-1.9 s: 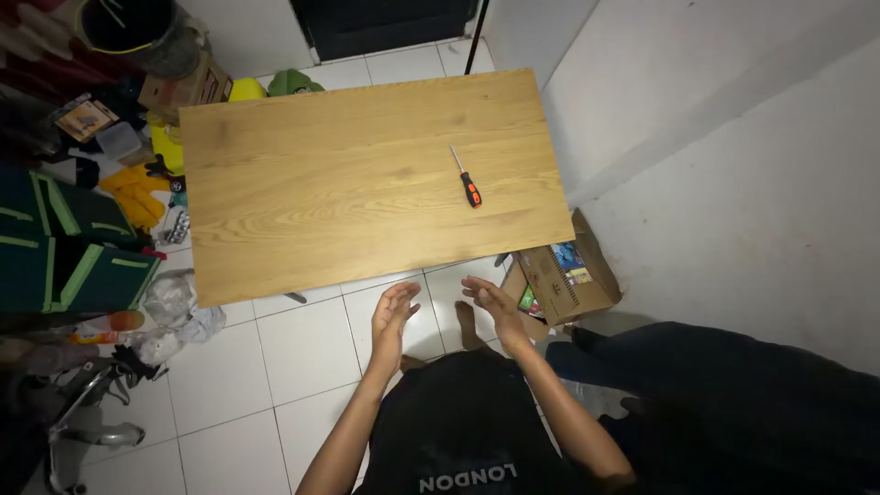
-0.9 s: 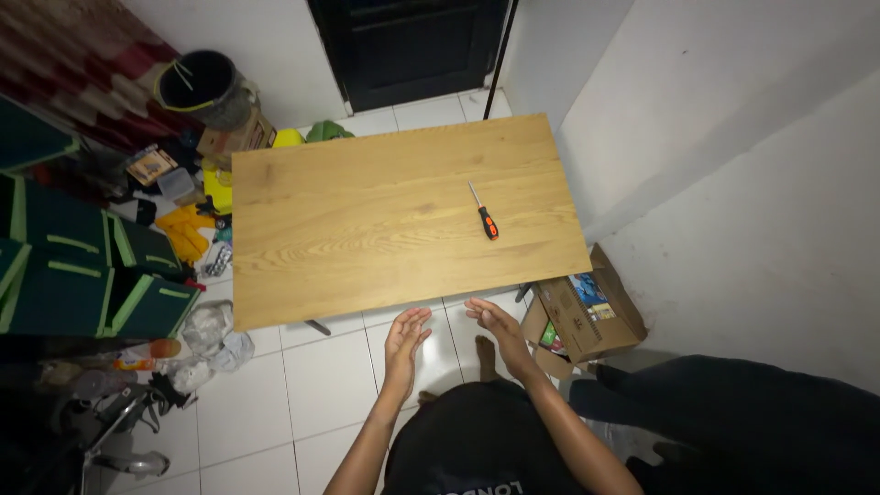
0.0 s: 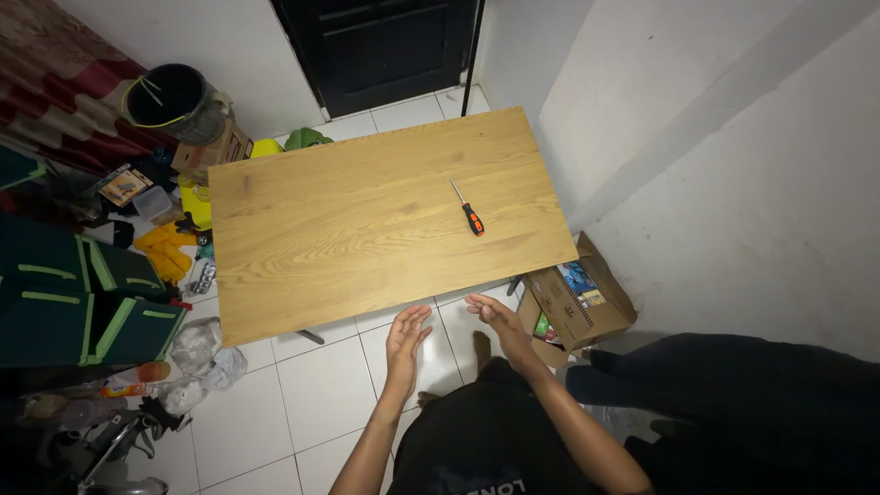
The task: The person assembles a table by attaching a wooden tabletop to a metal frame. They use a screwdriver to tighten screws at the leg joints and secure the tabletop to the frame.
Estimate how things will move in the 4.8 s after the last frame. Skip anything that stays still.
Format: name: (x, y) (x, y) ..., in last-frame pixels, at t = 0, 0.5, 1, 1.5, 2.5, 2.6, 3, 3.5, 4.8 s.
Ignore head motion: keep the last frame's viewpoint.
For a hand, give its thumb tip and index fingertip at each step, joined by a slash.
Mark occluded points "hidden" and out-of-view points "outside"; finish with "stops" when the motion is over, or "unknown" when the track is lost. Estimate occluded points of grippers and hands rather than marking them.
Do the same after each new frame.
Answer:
black and orange screwdriver: (467, 210) (467, 210) (467, 210) (467, 210) (425, 202) (415, 205) (387, 223) (340, 303) outside
left hand: (417, 322)/(419, 306) (435, 256)/(421, 236) (437, 219)/(406, 203) (433, 199)/(401, 188) (421, 206)/(399, 203) (415, 209)/(403, 206) (380, 225)/(383, 220) (338, 306)/(339, 299) outside
right hand: (484, 309)/(471, 298) (492, 239)/(483, 230) (486, 190)/(485, 181) (472, 171)/(476, 152) (424, 199)/(423, 186) (416, 202)/(412, 188) (396, 221)/(383, 208) (349, 312)/(331, 298) outside

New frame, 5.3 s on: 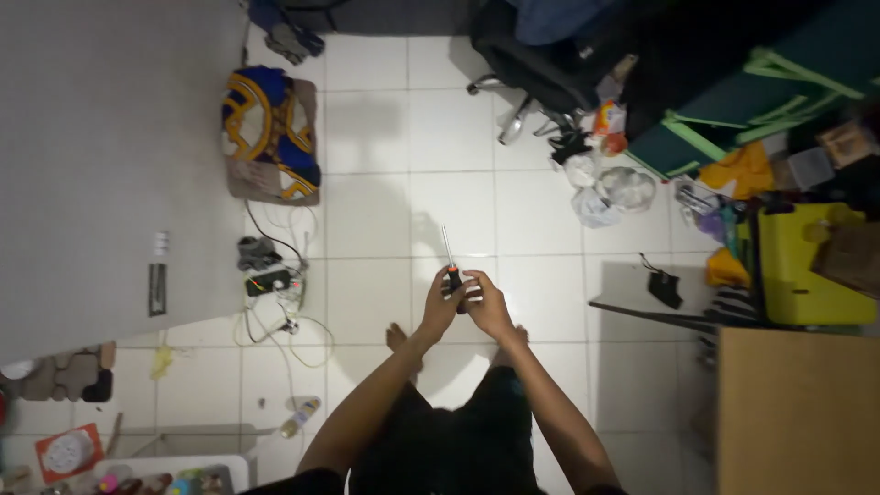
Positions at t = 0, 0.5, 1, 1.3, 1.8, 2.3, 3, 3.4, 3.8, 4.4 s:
black and orange screwdriver: (452, 272) (410, 227) (395, 214) (393, 217) (390, 217) (402, 221) stops
left hand: (465, 287)/(451, 268) (419, 240)/(415, 230) (400, 223)/(399, 220) (400, 224)/(399, 223) (399, 226)/(399, 225) (399, 222)/(394, 214) (448, 260)/(454, 249) (521, 316)/(532, 306) (576, 410)/(593, 406) outside
right hand: (464, 301)/(465, 275) (420, 248)/(420, 233) (402, 232)/(400, 224) (397, 233)/(401, 227) (391, 240)/(394, 238) (394, 232)/(397, 218) (477, 295)/(500, 270) (541, 356)/(580, 345) (591, 449)/(636, 455) outside

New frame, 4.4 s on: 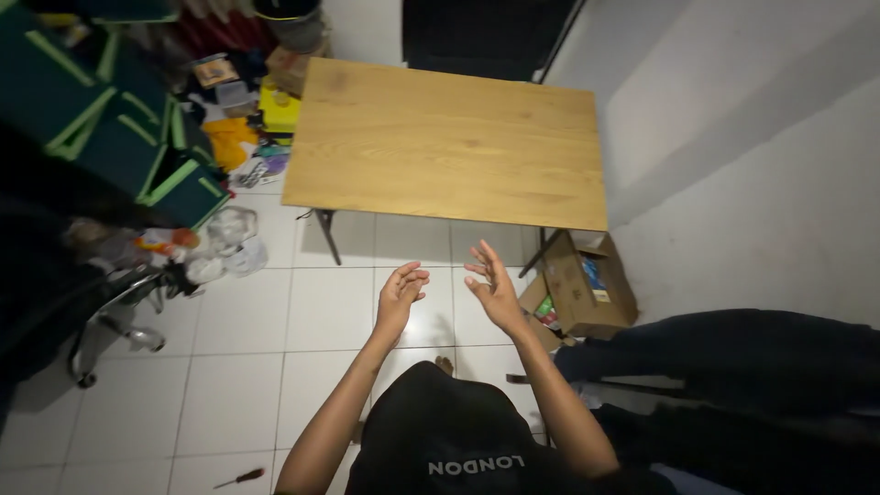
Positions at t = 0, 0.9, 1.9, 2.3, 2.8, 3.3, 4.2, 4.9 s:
wooden table with black metal frame: (447, 144) (447, 144) (477, 198) (481, 189) (478, 182) (470, 182) (462, 199) (456, 218)
left hand: (418, 282)/(418, 265) (464, 204)/(465, 196) (471, 156)/(461, 144) (453, 151)/(443, 146) (449, 174)/(440, 165) (425, 211)/(391, 231) (415, 251)/(406, 264) (412, 267)/(422, 277)
right hand: (467, 280)/(482, 241) (509, 195)/(523, 170) (482, 132)/(482, 122) (478, 128)/(479, 117) (475, 125)/(477, 112) (464, 122)/(480, 119) (447, 138)/(451, 129) (441, 157)/(451, 151)

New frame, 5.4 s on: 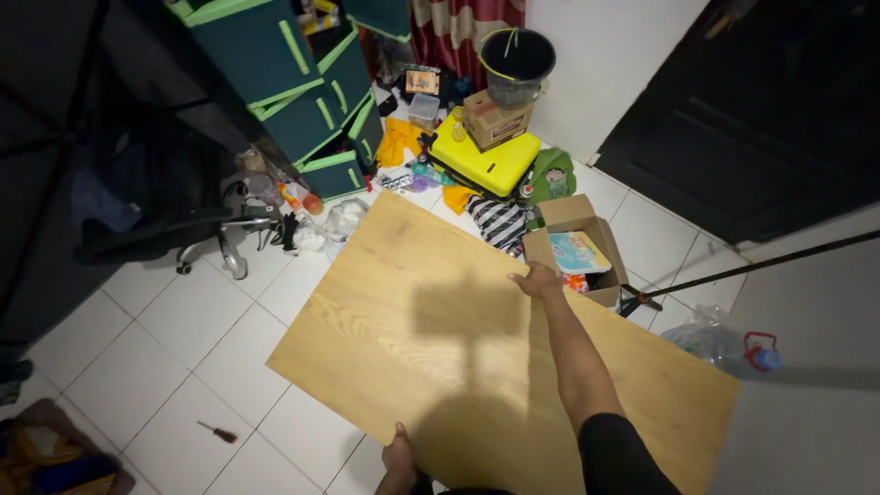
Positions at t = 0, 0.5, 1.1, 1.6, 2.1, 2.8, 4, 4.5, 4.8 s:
wooden table with black metal frame: (488, 378) (480, 381) (474, 386) (461, 382) (457, 373) (467, 332) (466, 359) (474, 368) (457, 346)
left hand: (398, 416)/(406, 431) (389, 424)/(393, 433) (380, 437)/(386, 440) (369, 455)/(379, 465) (367, 456)/(379, 459) (399, 412)/(414, 410) (387, 432)/(395, 418) (388, 430)/(392, 417) (379, 420)/(380, 405)
right hand: (506, 277)/(526, 263) (494, 281)/(517, 271) (476, 283)/(503, 265) (444, 285)/(467, 269) (436, 288)/(445, 258) (532, 444)/(519, 446) (553, 456)/(545, 438) (570, 439)/(545, 416) (534, 409)/(521, 385)

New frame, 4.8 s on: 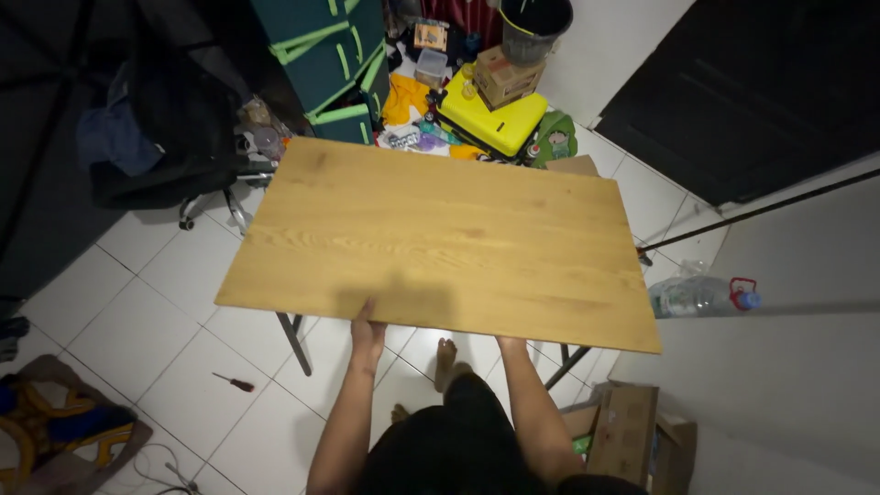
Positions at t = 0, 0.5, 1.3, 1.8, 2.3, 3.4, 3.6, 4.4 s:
wooden table with black metal frame: (444, 238) (429, 253) (395, 310) (389, 328) (373, 318) (334, 288) (330, 285) (310, 268)
left hand: (373, 299)/(374, 291) (331, 296)/(332, 280) (293, 332)/(295, 324) (293, 342)/(294, 340) (272, 338)/(275, 335) (250, 311)/(254, 309) (248, 310)/(253, 308) (284, 321)/(278, 316)
right hand: (509, 289)/(500, 275) (489, 282)/(474, 271) (436, 290)/(426, 286) (405, 280)/(406, 282) (392, 262)/(385, 267) (354, 264)/(351, 267) (357, 266)/(353, 267) (342, 275)/(340, 275)

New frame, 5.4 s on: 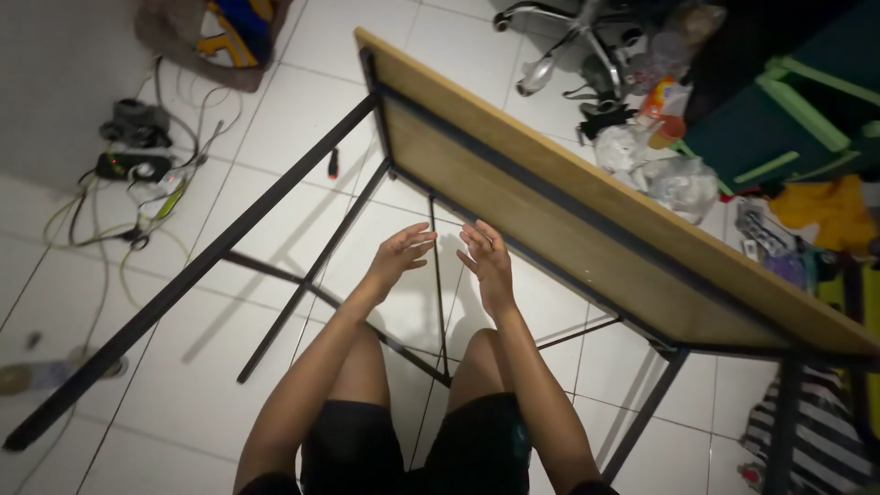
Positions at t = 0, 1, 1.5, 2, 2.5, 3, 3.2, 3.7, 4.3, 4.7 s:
black and orange screwdriver: (334, 151) (334, 151) (318, 157) (321, 162) (318, 185) (408, 195) (463, 232) (541, 243) (535, 260) (535, 263)
left hand: (423, 246)/(426, 226) (317, 194)/(321, 185) (301, 158)/(299, 163) (322, 165)/(320, 156) (310, 161)/(308, 168) (388, 189)/(388, 166) (428, 230)/(442, 205) (506, 248)/(520, 220) (476, 316)/(467, 314) (451, 368)/(428, 362)
right hand: (485, 243)/(479, 224) (348, 205)/(353, 189) (357, 216)/(364, 200) (379, 236)/(385, 222) (392, 240)/(397, 222) (422, 231)/(426, 211) (438, 244)/(457, 204) (501, 251)/(507, 232) (500, 250)/(510, 240) (496, 252)/(507, 241)

